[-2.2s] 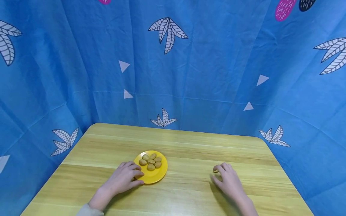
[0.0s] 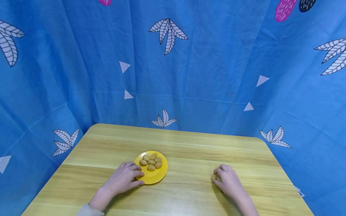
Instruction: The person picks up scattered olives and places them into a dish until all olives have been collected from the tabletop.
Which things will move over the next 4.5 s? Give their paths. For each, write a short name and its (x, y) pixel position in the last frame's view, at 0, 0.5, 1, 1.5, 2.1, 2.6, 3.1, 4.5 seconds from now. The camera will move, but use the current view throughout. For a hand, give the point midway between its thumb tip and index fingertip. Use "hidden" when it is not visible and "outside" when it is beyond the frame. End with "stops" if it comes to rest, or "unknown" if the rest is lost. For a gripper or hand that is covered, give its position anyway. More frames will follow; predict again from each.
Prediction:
yellow-green olive: (214, 177) (203, 174) (193, 171) (183, 170) (171, 167) (164, 165) (157, 165) (143, 168)
right hand: (213, 177) (203, 174) (194, 170) (183, 170) (171, 168) (164, 165) (158, 164) (144, 167)

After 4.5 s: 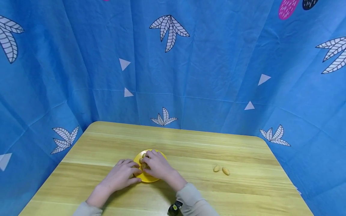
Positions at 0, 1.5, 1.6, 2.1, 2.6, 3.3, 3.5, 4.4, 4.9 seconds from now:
right hand: (144, 165) (177, 159) (181, 158) (199, 158) (213, 163) (227, 168) (229, 169) (226, 170) (225, 167)

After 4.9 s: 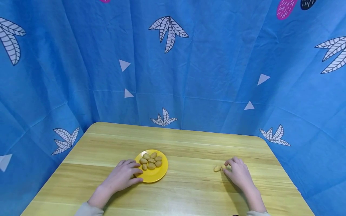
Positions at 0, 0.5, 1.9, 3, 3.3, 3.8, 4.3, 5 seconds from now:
yellow-green olive: (223, 167) (214, 163) (184, 159) (166, 166) (162, 167) (159, 169) stops
right hand: (225, 167) (215, 162) (185, 160) (167, 165) (164, 167) (159, 169) (159, 168) (162, 166)

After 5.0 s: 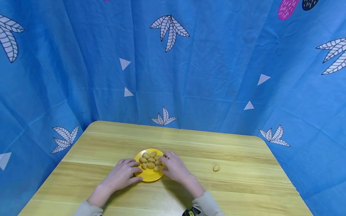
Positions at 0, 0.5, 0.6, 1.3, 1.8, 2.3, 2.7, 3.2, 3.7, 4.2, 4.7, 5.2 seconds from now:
yellow-green olive: (216, 168) (216, 168) (216, 168) (216, 168) (216, 168) (216, 168) (216, 168) (216, 168) (216, 168) (211, 167) (204, 165) (197, 163)
right hand: (162, 165) (174, 163) (177, 163) (197, 161) (209, 162) (217, 163) (219, 165) (218, 167) (217, 168) (212, 166) (205, 165) (197, 163)

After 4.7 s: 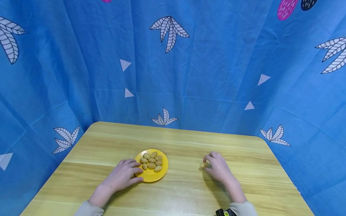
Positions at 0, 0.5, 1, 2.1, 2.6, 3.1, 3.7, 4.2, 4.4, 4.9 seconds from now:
yellow-green olive: (204, 165) (197, 163) (189, 163) (175, 166) (166, 168) (159, 170) (151, 171) stops
right hand: (205, 165) (198, 163) (191, 162) (176, 166) (168, 168) (160, 170) (154, 171) stops

